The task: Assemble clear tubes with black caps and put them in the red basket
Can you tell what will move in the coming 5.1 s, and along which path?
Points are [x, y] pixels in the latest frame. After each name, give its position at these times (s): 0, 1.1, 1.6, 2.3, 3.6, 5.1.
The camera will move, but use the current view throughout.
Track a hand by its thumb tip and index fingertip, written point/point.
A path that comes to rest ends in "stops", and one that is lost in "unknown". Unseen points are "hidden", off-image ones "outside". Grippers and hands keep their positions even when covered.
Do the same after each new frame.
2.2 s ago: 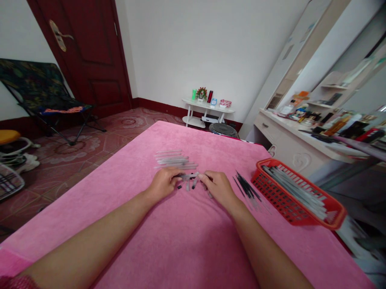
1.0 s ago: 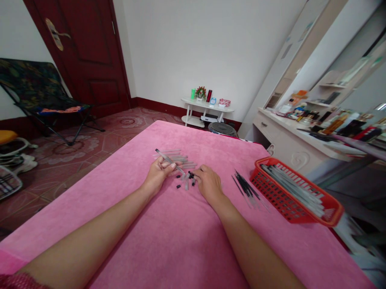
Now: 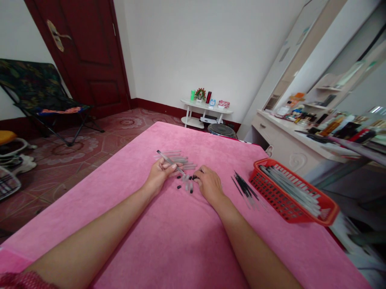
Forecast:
clear pen tube: [171, 162] [176, 169] [178, 172] [181, 178] [179, 167] [172, 165]
left hand: [179, 166]/[175, 161] [186, 172]/[182, 168] [190, 178]/[182, 173] [193, 183]/[184, 180] [183, 169]/[186, 167] [181, 167]/[179, 165]
right hand: [196, 179]/[194, 178] [197, 186]/[196, 183] [198, 188]/[197, 186] [199, 192]/[200, 192] [210, 186]/[207, 184] [200, 183]/[196, 178]

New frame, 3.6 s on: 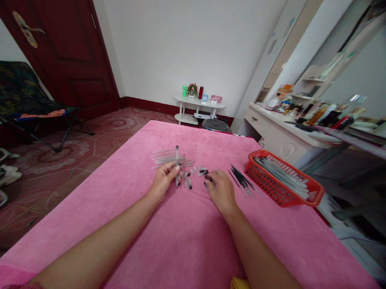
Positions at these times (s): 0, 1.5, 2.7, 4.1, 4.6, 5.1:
clear pen tube: [177, 165] [170, 164] [179, 175] hidden hidden hidden
left hand: [182, 167]/[184, 164] [179, 165]/[177, 163] [190, 178]/[181, 178] [176, 171]/[181, 167] [175, 169]/[178, 168] [175, 170]/[181, 167]
right hand: [209, 181]/[206, 179] [199, 179]/[195, 174] [198, 182]/[198, 181] [218, 177]/[210, 167] [213, 178]/[208, 175] [207, 179]/[204, 176]

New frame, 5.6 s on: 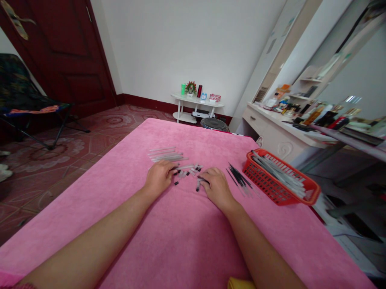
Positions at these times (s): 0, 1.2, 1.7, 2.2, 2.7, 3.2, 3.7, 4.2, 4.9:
clear pen tube: [179, 168] [179, 168] [182, 171] [185, 176] [172, 159] [179, 168] [183, 170] [185, 175] [188, 177]
black pen refill: hidden [230, 176] [205, 173] [203, 177] hidden hidden hidden hidden hidden
left hand: [174, 171]/[181, 167] [175, 172]/[180, 168] [177, 172]/[182, 170] [181, 176]/[187, 174] [173, 163]/[175, 160] [176, 169]/[180, 166] [179, 173]/[184, 170] [181, 175]/[186, 174] [183, 177]/[187, 174]
right hand: [201, 181]/[198, 177] [234, 179]/[234, 178] [215, 174]/[211, 175] [210, 175]/[206, 176] [216, 172]/[213, 173] [213, 181]/[210, 180] [211, 174]/[208, 172] [205, 177]/[202, 173] [205, 173]/[204, 183]

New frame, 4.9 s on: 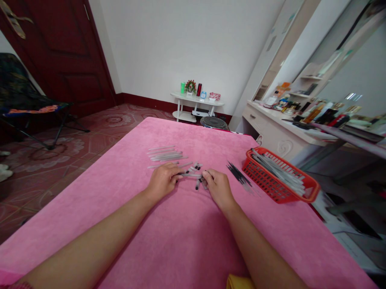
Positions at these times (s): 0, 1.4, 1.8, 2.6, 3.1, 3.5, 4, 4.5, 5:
clear pen tube: [187, 176] [187, 176] [187, 176] [185, 174] [186, 173] [186, 173] [170, 163] [174, 166] [174, 167]
left hand: [182, 175]/[186, 172] [183, 176]/[187, 173] [182, 176]/[186, 174] [180, 174]/[184, 172] [180, 175]/[185, 172] [180, 175]/[185, 172] [181, 167]/[174, 163] [183, 168]/[177, 164] [184, 169]/[177, 166]
right hand: [204, 171]/[203, 181] [203, 172]/[204, 183] [202, 173]/[203, 181] [206, 180]/[206, 182] [206, 175]/[202, 170] [207, 176]/[201, 171] [199, 179]/[196, 177] stops

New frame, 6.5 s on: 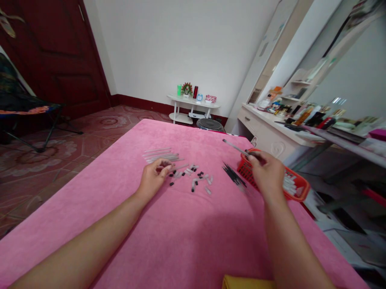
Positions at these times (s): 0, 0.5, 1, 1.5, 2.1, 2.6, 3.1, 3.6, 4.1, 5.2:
clear pen tube: [238, 149] [262, 160] [253, 154] [239, 145] [244, 150] [271, 162] hidden hidden hidden hidden
clear pen tube: hidden hidden hidden hidden hidden hidden [170, 166] [173, 164] [161, 160] [163, 159]
right hand: [248, 157]/[246, 154] [274, 166]/[276, 165] [266, 157]/[266, 155] [250, 150]/[247, 150] [259, 155]/[254, 156] [282, 164]/[281, 161] [211, 168]/[206, 165] [201, 169]/[195, 168] [198, 170]/[196, 169] [231, 175]/[233, 173]

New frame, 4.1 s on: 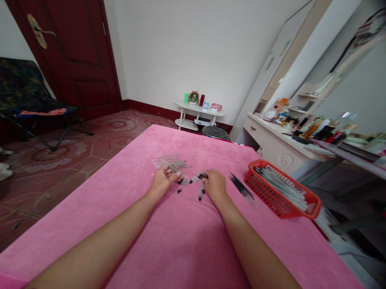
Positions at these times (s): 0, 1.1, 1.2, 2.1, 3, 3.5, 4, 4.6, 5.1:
clear pen tube: [171, 167] [174, 166] [174, 167] [187, 177] [187, 181] [187, 180] [188, 184] [174, 163] [178, 170]
black pen refill: hidden [234, 181] [234, 182] [213, 172] [212, 176] [216, 174] [209, 180] hidden hidden
left hand: [183, 173]/[178, 170] [180, 171]/[182, 170] [180, 171]/[182, 170] [180, 182]/[189, 179] [180, 185]/[188, 184] [181, 185]/[188, 184] [182, 186]/[191, 184] [176, 171]/[179, 167] [181, 174]/[186, 171]
right hand: [205, 179]/[203, 177] [238, 186]/[240, 184] [239, 188]/[241, 187] [223, 172]/[217, 172] [222, 175]/[216, 176] [227, 173]/[221, 173] [218, 176]/[211, 177] [176, 218]/[173, 215] [180, 215]/[176, 212]

